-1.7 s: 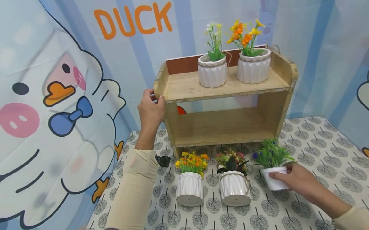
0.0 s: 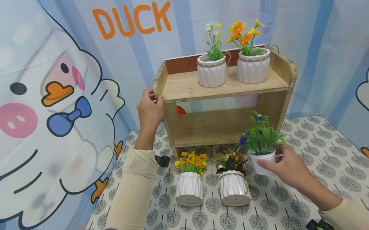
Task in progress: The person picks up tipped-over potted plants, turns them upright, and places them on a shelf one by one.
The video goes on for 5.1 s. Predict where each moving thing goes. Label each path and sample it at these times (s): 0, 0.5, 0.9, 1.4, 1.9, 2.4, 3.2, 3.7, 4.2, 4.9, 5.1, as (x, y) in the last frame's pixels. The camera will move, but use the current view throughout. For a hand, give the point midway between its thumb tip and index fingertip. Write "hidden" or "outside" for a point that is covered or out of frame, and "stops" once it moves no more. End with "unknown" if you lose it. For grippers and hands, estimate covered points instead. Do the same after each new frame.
purple-flowered plant in small smooth white pot: (262, 158) (256, 151) (252, 145) (244, 138) (236, 130) (228, 122) (214, 103) (203, 94) (194, 86) (185, 79) (183, 79)
right hand: (256, 148) (251, 143) (247, 138) (240, 132) (233, 125) (225, 117) (213, 100) (201, 91) (194, 84) (184, 78) (182, 79)

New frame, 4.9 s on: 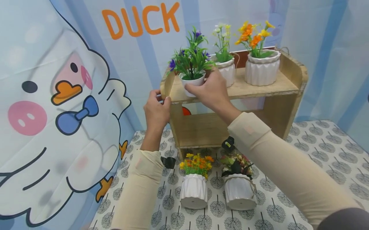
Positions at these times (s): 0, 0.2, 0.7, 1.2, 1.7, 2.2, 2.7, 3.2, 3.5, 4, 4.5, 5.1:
purple-flowered plant in small smooth white pot: (193, 80) (190, 80) (184, 77) stops
right hand: (191, 79) (190, 80) (187, 77) (186, 74) (186, 76) (188, 80) (193, 83) (198, 89) (204, 96) (218, 109) (224, 119) (227, 138)

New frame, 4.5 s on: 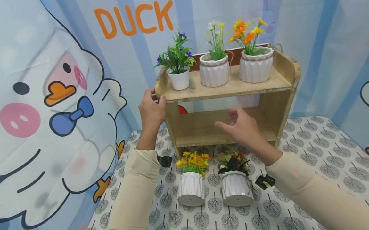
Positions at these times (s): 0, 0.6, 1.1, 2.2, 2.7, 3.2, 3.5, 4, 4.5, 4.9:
pink and cream roses in ribbed white pot: (235, 181) (235, 181) (235, 181) (235, 180) (233, 180) (234, 180) (235, 180) (235, 179) (233, 176) (232, 172)
right hand: (219, 117) (223, 136) (228, 156) (235, 180) (230, 181) (229, 181) (230, 181) (230, 181) (233, 172) (232, 169)

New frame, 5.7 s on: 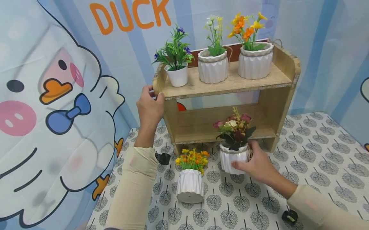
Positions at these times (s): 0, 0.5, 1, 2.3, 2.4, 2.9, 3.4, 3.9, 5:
pink and cream roses in ribbed white pot: (234, 152) (238, 141) (235, 136) (242, 122) (244, 121) (244, 116) (244, 113) stops
right hand: (234, 149) (235, 140) (234, 137) (238, 123) (239, 122) (241, 117) (241, 114) (242, 113) (243, 117)

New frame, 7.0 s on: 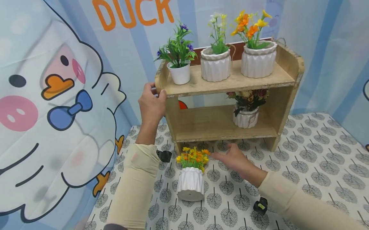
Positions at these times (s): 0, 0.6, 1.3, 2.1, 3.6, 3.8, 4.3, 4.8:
yellow-orange flowers in ribbed white pot: (191, 176) (191, 176) (191, 176) (191, 176) (194, 173) (194, 172) (196, 165) (200, 154)
right hand: (217, 147) (205, 162) (193, 173) (189, 176) (197, 172) (197, 169) (199, 161) (203, 151)

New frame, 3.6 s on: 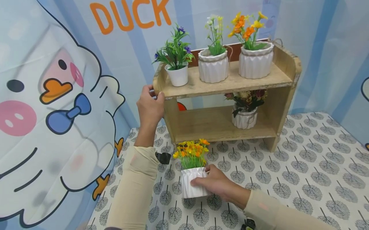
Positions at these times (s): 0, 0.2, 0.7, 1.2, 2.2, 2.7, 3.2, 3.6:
yellow-orange flowers in ribbed white pot: (194, 174) (194, 173) (195, 167) (200, 155) (210, 138) (209, 133) (209, 126) (209, 124)
right hand: (196, 173) (196, 170) (198, 163) (203, 152) (211, 138) (210, 134) (209, 128) (209, 125)

